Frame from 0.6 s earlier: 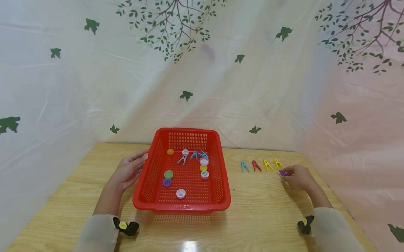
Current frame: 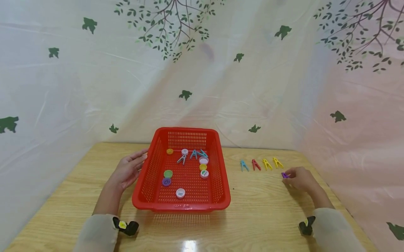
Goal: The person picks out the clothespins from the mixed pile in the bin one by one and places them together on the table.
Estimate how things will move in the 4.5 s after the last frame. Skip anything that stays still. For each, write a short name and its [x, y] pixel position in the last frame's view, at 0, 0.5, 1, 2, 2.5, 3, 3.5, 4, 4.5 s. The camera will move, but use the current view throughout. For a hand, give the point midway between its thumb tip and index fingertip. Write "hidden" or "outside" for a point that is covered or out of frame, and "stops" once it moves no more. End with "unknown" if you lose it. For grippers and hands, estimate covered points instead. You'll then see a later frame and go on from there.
right hand: [285, 177] [286, 174] [275, 159] [229, 130] [204, 127] [192, 130] [193, 136] [192, 142] [191, 144]

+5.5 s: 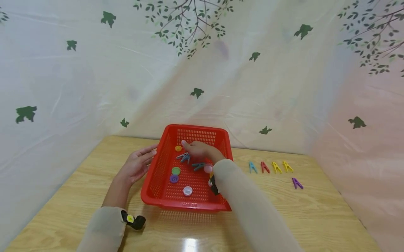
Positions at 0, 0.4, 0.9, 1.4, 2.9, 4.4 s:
pale grey clothespin: [181, 157] [181, 157] [182, 160] [182, 163] [175, 169] [175, 169]
right hand: [184, 150] [181, 150] [181, 153] [184, 156] [183, 164] [180, 160]

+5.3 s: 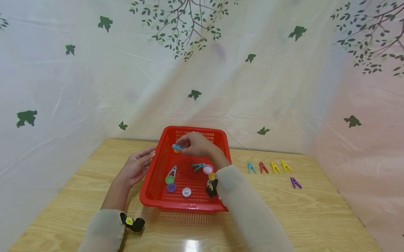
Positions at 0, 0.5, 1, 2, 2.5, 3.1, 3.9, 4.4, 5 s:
light blue clothespin: [177, 148] [182, 139] [190, 135] [209, 129] [224, 132] [245, 143] [260, 152] [271, 159] [280, 167]
right hand: [178, 149] [182, 141] [191, 138] [210, 131] [225, 133] [245, 144] [261, 153] [272, 159] [280, 169]

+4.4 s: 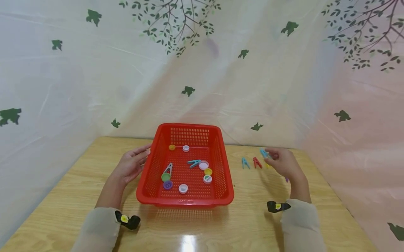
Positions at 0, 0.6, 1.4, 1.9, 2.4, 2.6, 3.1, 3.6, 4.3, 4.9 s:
light blue clothespin: [264, 154] [273, 162] [272, 173] [273, 175] stops
right hand: [265, 154] [273, 164] [273, 176] [276, 175] [274, 177] [273, 177] [273, 177] [273, 169] [258, 160] [241, 153]

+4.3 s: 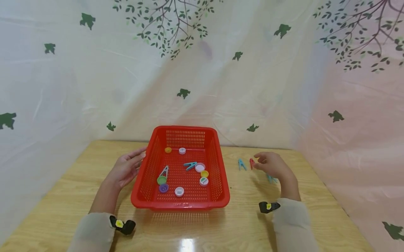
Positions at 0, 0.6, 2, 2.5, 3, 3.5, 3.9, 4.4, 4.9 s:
right hand: [254, 161] [237, 155] [194, 165] [190, 168] [189, 171] [188, 173] [185, 173] stops

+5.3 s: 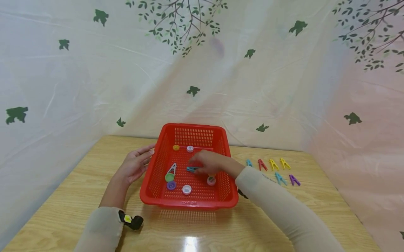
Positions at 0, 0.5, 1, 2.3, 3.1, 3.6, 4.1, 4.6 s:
teal clothespin: [192, 169] [192, 170] [193, 171] [191, 168] [191, 161] [194, 156] [205, 151] [225, 148]
right hand: [192, 170] [193, 171] [193, 174] [192, 170] [192, 165] [195, 158] [207, 155] [224, 152]

